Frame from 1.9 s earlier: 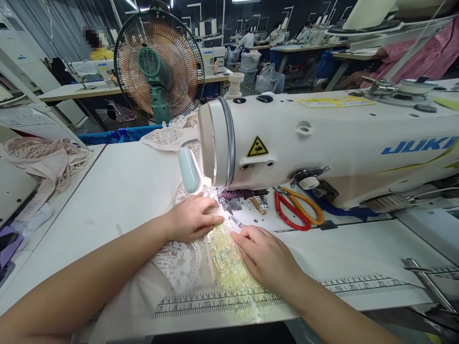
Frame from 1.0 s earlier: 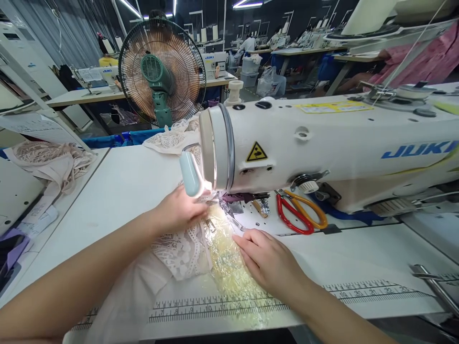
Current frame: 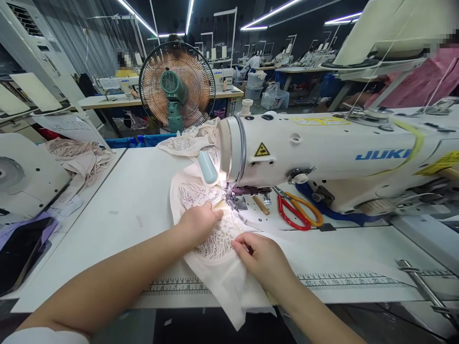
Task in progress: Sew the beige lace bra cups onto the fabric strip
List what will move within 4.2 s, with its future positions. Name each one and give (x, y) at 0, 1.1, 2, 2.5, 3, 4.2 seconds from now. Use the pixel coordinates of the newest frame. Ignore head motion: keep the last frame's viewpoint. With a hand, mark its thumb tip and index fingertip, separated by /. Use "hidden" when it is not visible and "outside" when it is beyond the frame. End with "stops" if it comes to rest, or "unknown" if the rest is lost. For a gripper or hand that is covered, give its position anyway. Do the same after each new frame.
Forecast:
beige lace bra with side bands: (214, 234) (215, 234) (216, 222) (217, 219) (214, 208) (213, 198)
left hand: (218, 209)/(210, 218) (214, 219)/(224, 206) (212, 206)/(214, 208) (218, 256)/(218, 221) (212, 233)/(214, 205) (208, 204)/(206, 189)
right hand: (236, 240)/(238, 254) (239, 233)/(235, 239) (242, 234)/(231, 231) (245, 241)/(239, 240) (239, 231)/(232, 218) (246, 240)/(240, 224)

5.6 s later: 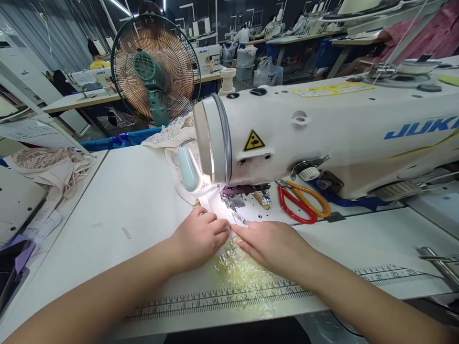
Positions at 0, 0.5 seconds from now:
left hand: (223, 233)/(226, 234) (220, 223)/(224, 221)
right hand: (242, 238)/(233, 231) (235, 237)/(231, 218)

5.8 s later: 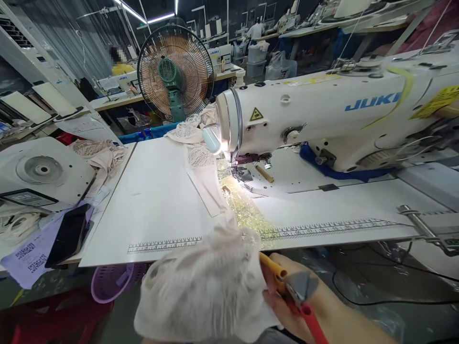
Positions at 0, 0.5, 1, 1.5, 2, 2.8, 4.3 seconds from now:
beige lace bra: (204, 287) (230, 243) (214, 273) (215, 328) (210, 319) (226, 319) (233, 315)
scissors with red and orange handles: (296, 294) (271, 257) (246, 311) (249, 283) (232, 277) (226, 265) (293, 327)
right hand: (269, 298)/(277, 297) (263, 276)/(271, 259) (264, 317)/(267, 305) (264, 289)/(262, 287) (247, 283)/(249, 276) (243, 274)/(247, 265) outside

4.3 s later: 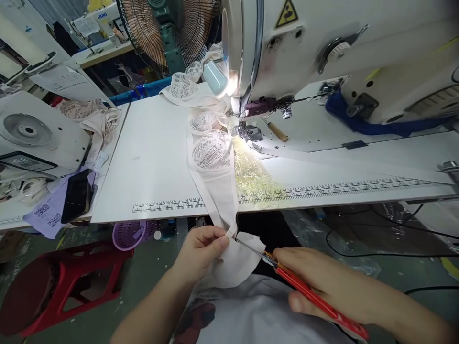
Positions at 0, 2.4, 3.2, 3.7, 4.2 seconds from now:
beige lace bra: (229, 263) (238, 252) (236, 254) (244, 265) (247, 259)
scissors with red and orange handles: (287, 271) hidden (301, 263) (321, 269) hidden
left hand: (228, 237)/(229, 243) (237, 254)/(233, 260) (206, 260)/(214, 257) (208, 288)/(210, 299) (206, 253)/(214, 251)

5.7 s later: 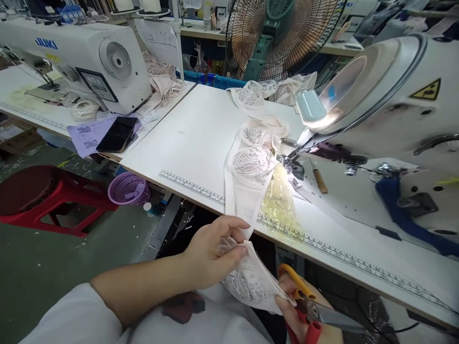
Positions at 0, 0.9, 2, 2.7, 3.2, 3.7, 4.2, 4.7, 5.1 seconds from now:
beige lace bra: (251, 277) (281, 291) (269, 253) (237, 238) (231, 232) (242, 232) (243, 237) (248, 242) (244, 246)
scissors with red and orange handles: (310, 311) (336, 290) (345, 237) (347, 226) stops
left hand: (242, 249)/(248, 229) (285, 279)/(313, 261) (258, 233)/(263, 240) (220, 216)/(232, 218) (208, 219)/(219, 218) (211, 223)/(227, 222) (213, 225)/(230, 229) (222, 246)/(223, 238) (222, 245)/(228, 227)
right hand: (277, 292)/(280, 294) (299, 277)/(303, 279) (339, 248)/(361, 260) (252, 253)/(248, 246) (252, 254)/(243, 253) (271, 250)/(262, 247) (271, 253)/(262, 251) (278, 264)/(269, 256) (273, 267)/(264, 260)

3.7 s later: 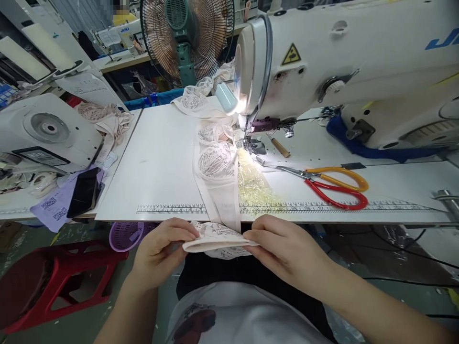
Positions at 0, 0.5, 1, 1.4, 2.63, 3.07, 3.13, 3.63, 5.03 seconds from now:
beige lace bra: (219, 241) (222, 244) (227, 247) (228, 252) hidden hidden hidden (239, 280) (259, 281)
left hand: (188, 246)/(197, 241) (191, 247)/(201, 246) (201, 266)/(197, 259) (205, 262)/(201, 244) unknown
right hand: (252, 243)/(244, 244) (253, 246)/(248, 247) (264, 253)/(255, 249) (262, 258)/(254, 254) unknown

